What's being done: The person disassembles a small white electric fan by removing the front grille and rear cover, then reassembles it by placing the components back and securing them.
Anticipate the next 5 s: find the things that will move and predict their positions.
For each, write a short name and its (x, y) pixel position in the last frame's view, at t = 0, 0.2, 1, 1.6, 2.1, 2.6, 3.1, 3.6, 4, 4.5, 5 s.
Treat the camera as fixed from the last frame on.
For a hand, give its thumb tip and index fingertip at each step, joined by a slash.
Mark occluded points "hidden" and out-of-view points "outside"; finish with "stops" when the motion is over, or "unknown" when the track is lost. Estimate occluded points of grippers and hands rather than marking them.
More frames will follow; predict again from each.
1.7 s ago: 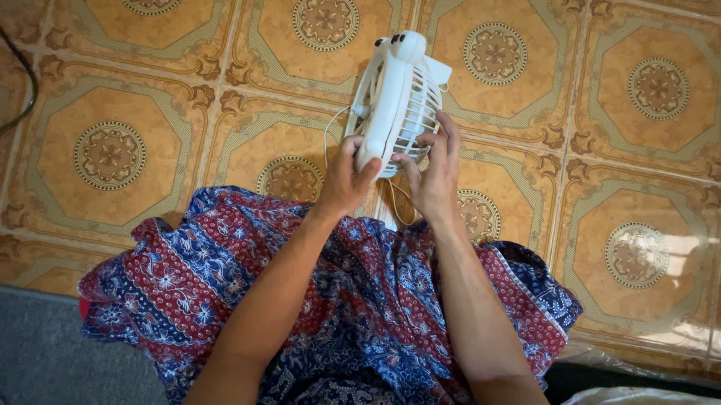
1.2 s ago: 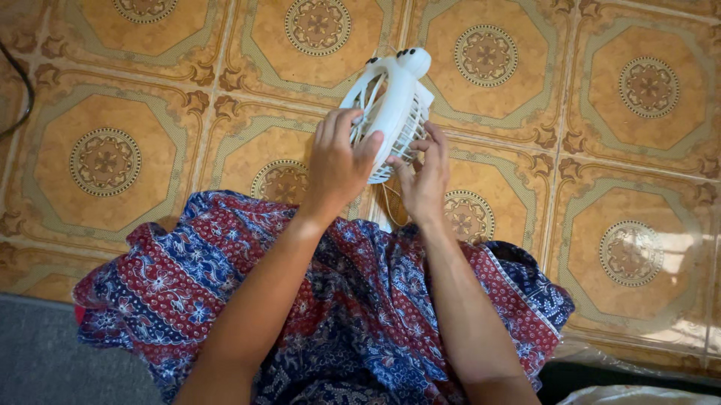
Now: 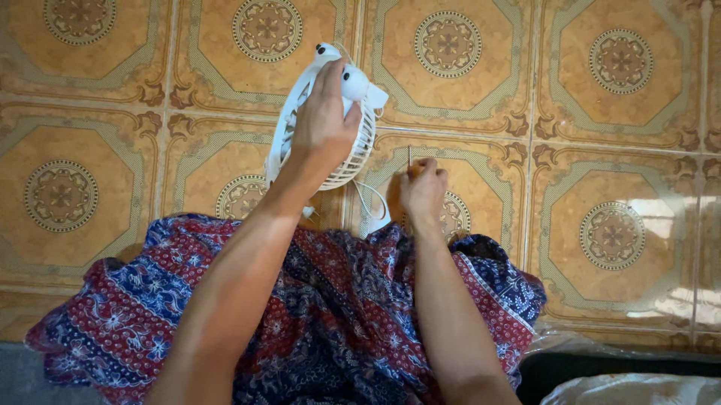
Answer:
white fan body with rear grille, blades and cord: (347, 135) (355, 129) (345, 138) (298, 126) (290, 124) (293, 123) (300, 116) (305, 108) stops
white bear-shaped front fan grille: (302, 118) (306, 110) (304, 109) (252, 104) (243, 108) (245, 103) (251, 101) (254, 96) (255, 97) (250, 99) (256, 101)
small screwdriver: (410, 166) (416, 165) (434, 137) (298, 168) (279, 162) (282, 153) (267, 145) (264, 142) (254, 147) (255, 151) (272, 150)
left hand: (358, 101)/(342, 57) (361, 112)/(345, 66) (323, 151)/(287, 115) (264, 154)/(226, 123) (257, 157)/(220, 129) (259, 155)/(226, 127) (264, 150)/(231, 120) (265, 148)/(235, 119) (265, 148)/(234, 120) (262, 147)/(229, 117) (266, 147)/(237, 122)
right hand: (405, 172)/(421, 162) (415, 172)/(420, 166) (433, 138)/(434, 126) (305, 179)/(296, 161) (286, 165)/(277, 152) (291, 157)/(284, 146) (270, 148)/(273, 145) (263, 144)/(270, 139) (262, 163)/(266, 148) (253, 158)/(267, 150) (280, 163)/(285, 140)

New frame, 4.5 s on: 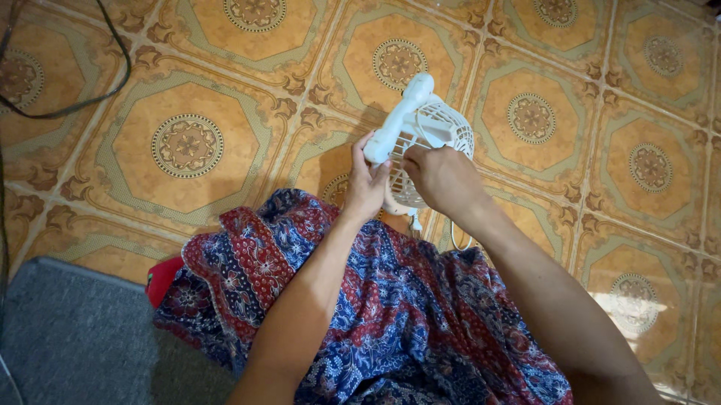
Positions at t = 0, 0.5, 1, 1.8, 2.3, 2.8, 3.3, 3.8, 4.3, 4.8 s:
white bear-shaped front fan grille: (397, 123) (397, 125) (396, 128) (390, 132) (389, 132) (387, 134) stops
left hand: (390, 160)/(372, 130) (390, 161)/(371, 135) (389, 162)/(371, 137) (386, 168)/(366, 144) (385, 169)/(365, 145) (385, 170)/(366, 146) (383, 172)/(363, 148) stops
right hand: (404, 166)/(409, 163) (414, 175)/(423, 160) (413, 163)/(426, 174) (411, 173)/(431, 170) (415, 157)/(419, 173) (406, 174)/(427, 173) (409, 175)/(425, 163) (413, 170)/(423, 175) (417, 157)/(419, 158) (411, 169)/(421, 161)

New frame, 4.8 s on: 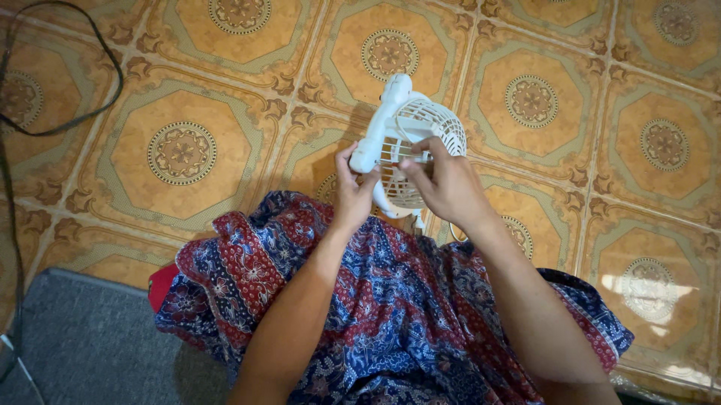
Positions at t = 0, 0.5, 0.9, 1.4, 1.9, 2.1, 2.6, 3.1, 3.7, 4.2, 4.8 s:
right hand: (407, 165)/(418, 156) (406, 175)/(416, 162) (408, 152)/(422, 172) (399, 174)/(416, 162) (403, 179)/(419, 166) (403, 181)/(412, 167) (400, 176)/(410, 157) (404, 169)/(421, 172) (405, 154)/(408, 167) (394, 180)/(411, 162) (399, 177)/(408, 161)

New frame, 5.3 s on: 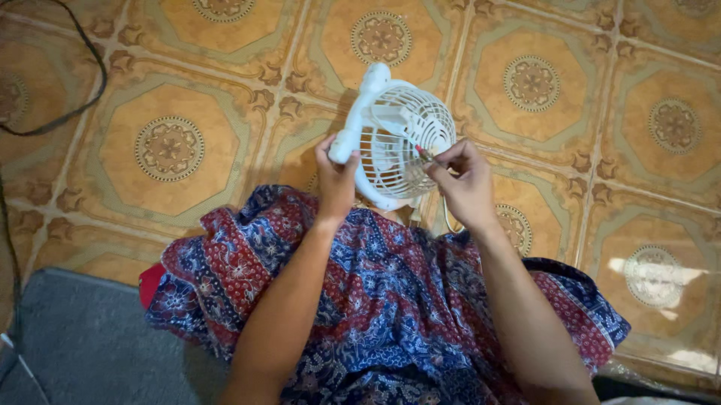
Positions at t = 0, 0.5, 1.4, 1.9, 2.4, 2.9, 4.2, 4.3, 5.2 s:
white fan body with rear grille, blades and cord: (403, 139) (413, 145) (420, 148) (411, 151) (410, 145) (408, 141) (351, 115) stops
white bear-shaped front fan grille: (356, 121) (357, 136) (366, 158) (368, 184) (419, 194) (462, 157) (409, 137) (412, 138) (433, 146)
small screwdriver: (426, 155) (492, 174) (479, 175) (472, 175) hidden hidden (438, 167) stops
left hand: (356, 152)/(338, 137) (353, 158)/(337, 146) (359, 164)/(350, 150) (352, 165)/(349, 153) (351, 167)/(356, 159) (369, 179)/(373, 173) (348, 163)/(362, 123) (351, 163)/(351, 118) (363, 164)/(342, 126)
right hand: (429, 167)/(442, 163) (491, 178)/(499, 173) (459, 170)/(467, 158) (457, 181)/(458, 181) (470, 168)/(464, 170) (479, 157)/(495, 137) (414, 128)/(443, 92) (424, 134)/(450, 99) (483, 144)/(493, 113)

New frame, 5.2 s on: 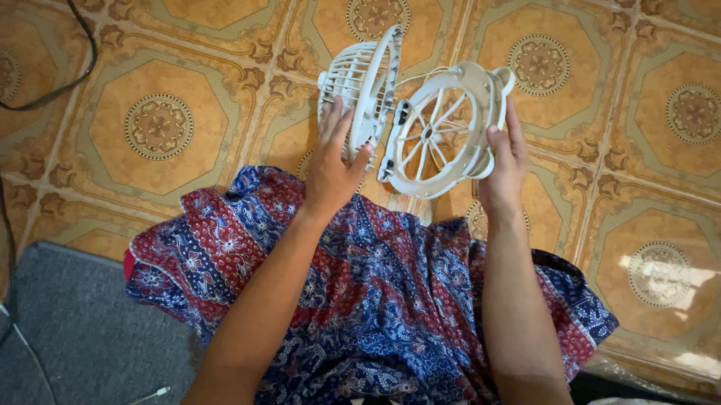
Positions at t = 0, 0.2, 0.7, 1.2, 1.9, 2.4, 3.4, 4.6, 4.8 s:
white fan body with rear grille, blades and cord: (358, 94) (359, 94) (362, 98) (395, 94) (435, 87) (426, 83) stops
white bear-shaped front fan grille: (442, 132) (447, 133) (452, 137) (468, 140) (490, 145) (477, 144) (422, 121) (463, 110) (468, 111)
black three-toe paw insert: (385, 171) (389, 172) (391, 171) (406, 175) (412, 180) hidden hidden (392, 170) (398, 170)
black three-toe paw insert: (402, 113) (407, 113) (409, 114) (421, 119) hidden hidden hidden (455, 185) (461, 188)
left hand: (369, 146)/(350, 108) (369, 153)/(348, 110) (363, 163)/(339, 112) (357, 146)/(353, 93) (383, 90)/(403, 50) (396, 116)/(377, 84) (374, 147)/(377, 144) (400, 177)/(396, 150) (403, 173)/(399, 151)
right hand: (492, 130)/(505, 99) (501, 133)/(515, 103) (516, 142)/(520, 113) (531, 142)/(536, 114) (541, 130)/(571, 107) (521, 129)/(576, 105) (463, 135)/(475, 116) (487, 155)/(503, 150) (493, 156)/(507, 152)

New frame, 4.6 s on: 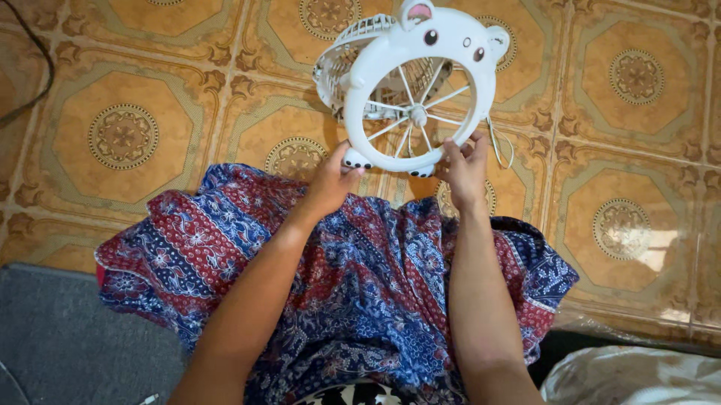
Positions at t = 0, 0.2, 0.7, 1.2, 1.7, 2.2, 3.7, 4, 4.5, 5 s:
white bear-shaped front fan grille: (419, 99) (424, 100) (455, 97) (514, 116) (547, 127) (543, 116) (544, 114) (543, 108) (529, 95) (545, 119)
black three-toe paw insert: (356, 164) (362, 164) (398, 163) (448, 170) (469, 165) (474, 164) hidden hidden (485, 173) hidden
black three-toe paw insert: (419, 173) (426, 176) (470, 174) (520, 190) (534, 201) (553, 194) (547, 193) (544, 195) (498, 195) (498, 195)
left hand: (364, 170)/(358, 144) (367, 167)/(362, 145) (401, 163)/(399, 152) (446, 172)/(446, 159) (470, 165)/(472, 148) (473, 164)/(473, 150) (476, 163)/(475, 145) (473, 158)/(474, 142) (468, 147)/(468, 130) (475, 161)/(474, 144)
right hand: (447, 141)/(462, 135) (454, 142)/(467, 137) (476, 165)/(510, 130) (530, 185)/(564, 155) (543, 197)/(574, 180) (562, 200)/(579, 168) (549, 198)/(561, 176) (581, 181)/(541, 172) (580, 170)/(516, 171) (568, 178)/(558, 175)

